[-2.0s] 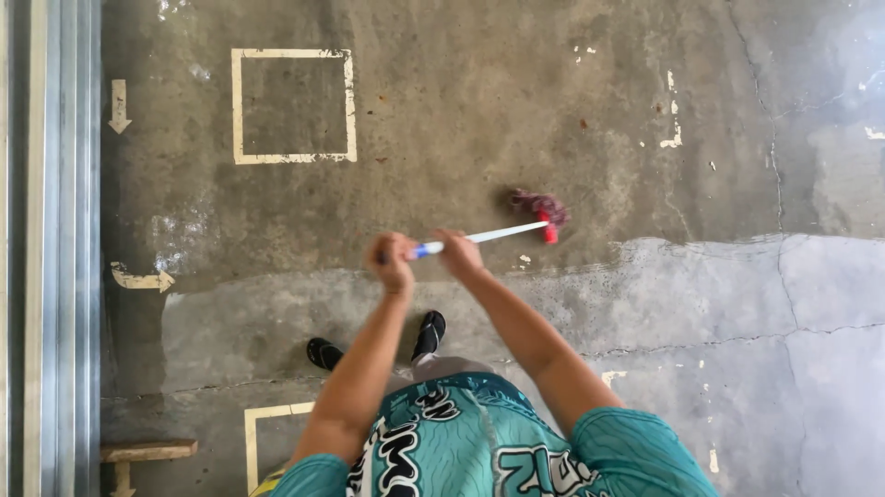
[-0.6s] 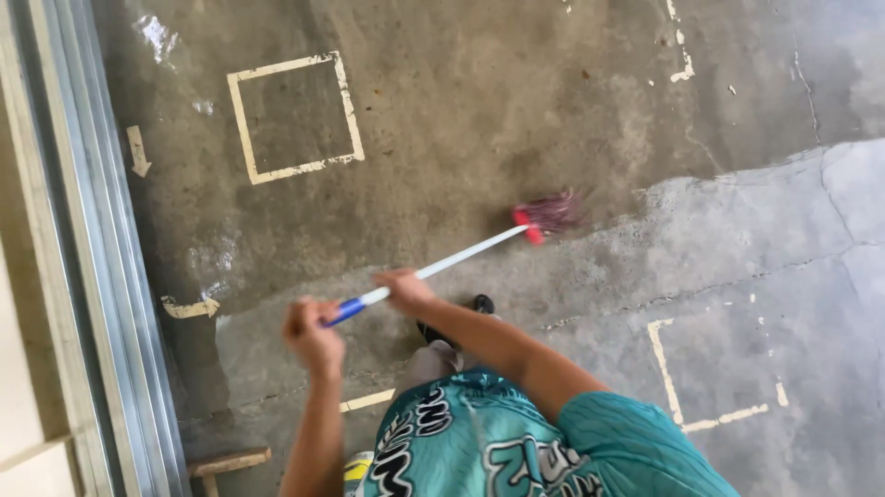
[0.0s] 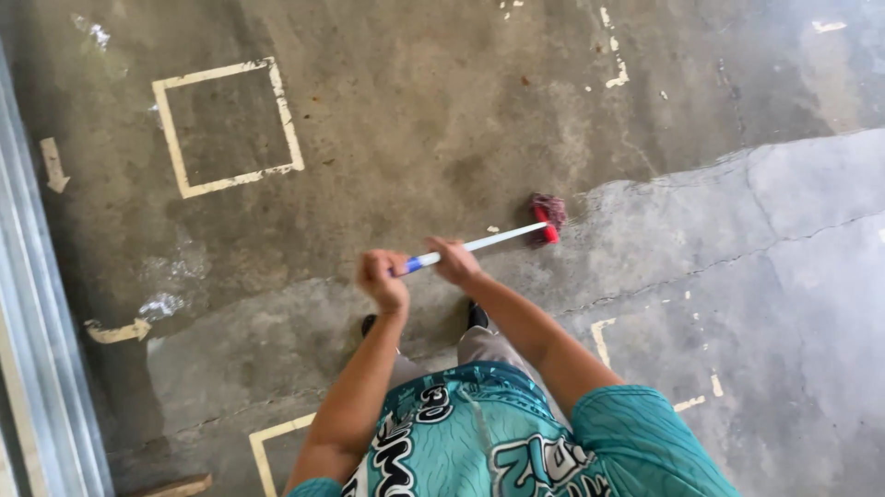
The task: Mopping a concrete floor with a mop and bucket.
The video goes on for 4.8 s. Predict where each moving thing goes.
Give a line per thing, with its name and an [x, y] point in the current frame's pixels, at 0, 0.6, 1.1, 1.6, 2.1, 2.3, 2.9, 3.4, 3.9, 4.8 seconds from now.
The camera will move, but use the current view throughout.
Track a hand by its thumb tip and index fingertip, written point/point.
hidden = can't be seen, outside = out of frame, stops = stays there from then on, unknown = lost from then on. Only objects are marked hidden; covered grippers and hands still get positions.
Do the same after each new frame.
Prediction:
string mop with white and blue handle and red head: [492, 239] [420, 272] [580, 208] [418, 244] [488, 215] [545, 207] [483, 230] [620, 188] [640, 177] [688, 192]
left hand: [376, 252]/[385, 265] [228, 357]/[241, 381] [482, 231]/[485, 246] [308, 323]/[321, 342] [398, 225]/[404, 250] [460, 219]/[460, 237] [361, 275]/[363, 286] [529, 199]/[529, 209] [564, 196]/[565, 199] [604, 216]/[607, 222]
right hand: [435, 256]/[427, 244] [325, 336]/[307, 317] [519, 240]/[507, 234] [358, 309]/[339, 301] [418, 249]/[411, 247] [475, 241]/[472, 237] [401, 276]/[388, 255] [546, 213]/[535, 193] [561, 214]/[547, 202] [603, 226]/[590, 215]

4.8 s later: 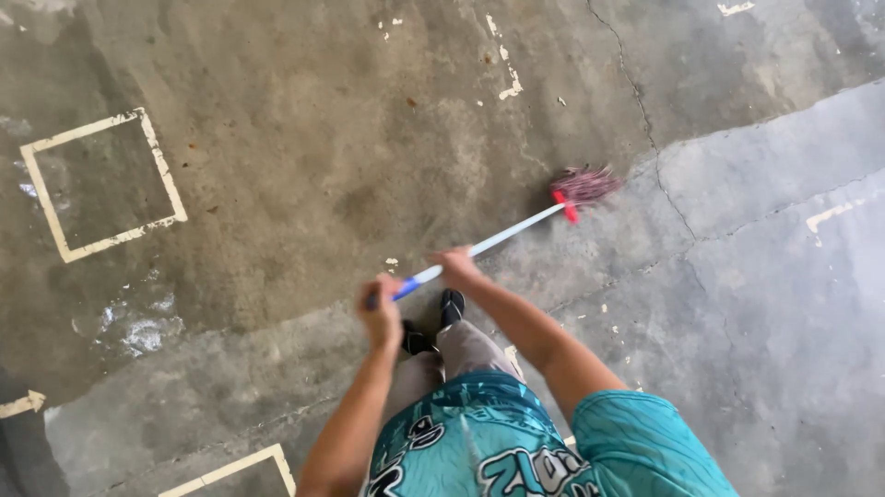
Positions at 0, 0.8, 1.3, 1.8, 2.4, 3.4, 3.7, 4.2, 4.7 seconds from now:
string mop with white and blue handle and red head: [503, 235] [500, 240] [630, 201] [487, 260] [618, 198] [588, 217] [652, 186] [570, 224] [745, 154]
left hand: [384, 281]/[389, 287] [400, 233]/[402, 250] [540, 240]/[544, 250] [323, 348]/[341, 369] [529, 230]/[532, 232] [518, 245]/[518, 238] [563, 223]/[561, 222] [473, 274]/[475, 278] [676, 169]/[667, 185]
right hand: [441, 270]/[426, 259] [430, 253]/[420, 248] [564, 238]/[551, 232] [408, 313]/[395, 307] [552, 228]/[540, 223] [525, 255]/[525, 253] [588, 227]/[589, 220] [492, 276]/[484, 263] [665, 191]/[660, 173]

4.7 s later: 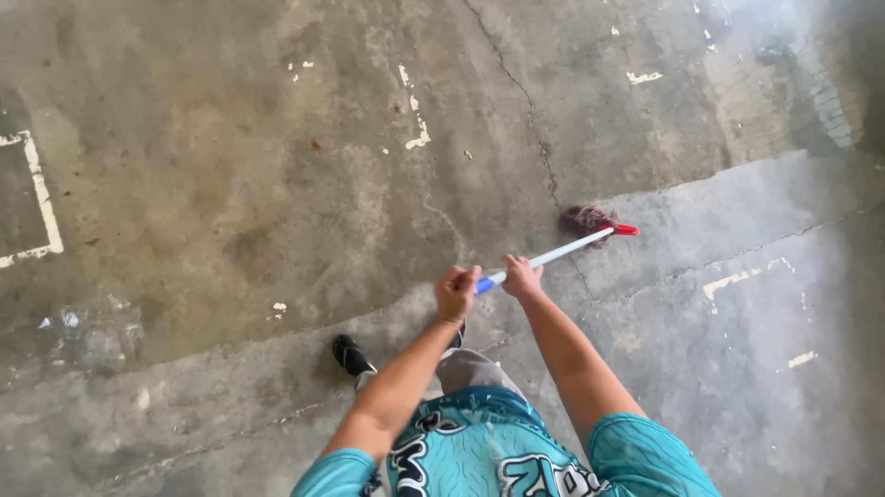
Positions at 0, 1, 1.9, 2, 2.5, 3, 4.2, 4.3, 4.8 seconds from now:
string mop with white and blue handle and red head: [556, 253] [610, 231] [537, 261] [552, 251] [413, 300] [523, 253] [655, 188] [668, 188] [558, 267]
left hand: [475, 268]/[469, 284] [533, 247]/[526, 264] [484, 301]/[480, 312] [477, 271]/[485, 287] [206, 393]/[238, 380] [400, 279]/[404, 295] [577, 207]/[577, 219] [601, 204]/[601, 216] [445, 337]/[450, 349]
right hand: [500, 277]/[496, 258] [555, 254]/[549, 247] [488, 274]/[493, 285] [499, 256]/[506, 267] [344, 341]/[330, 327] [464, 278]/[458, 269] [599, 215]/[595, 212] [610, 213]/[606, 204] [486, 309]/[477, 295]

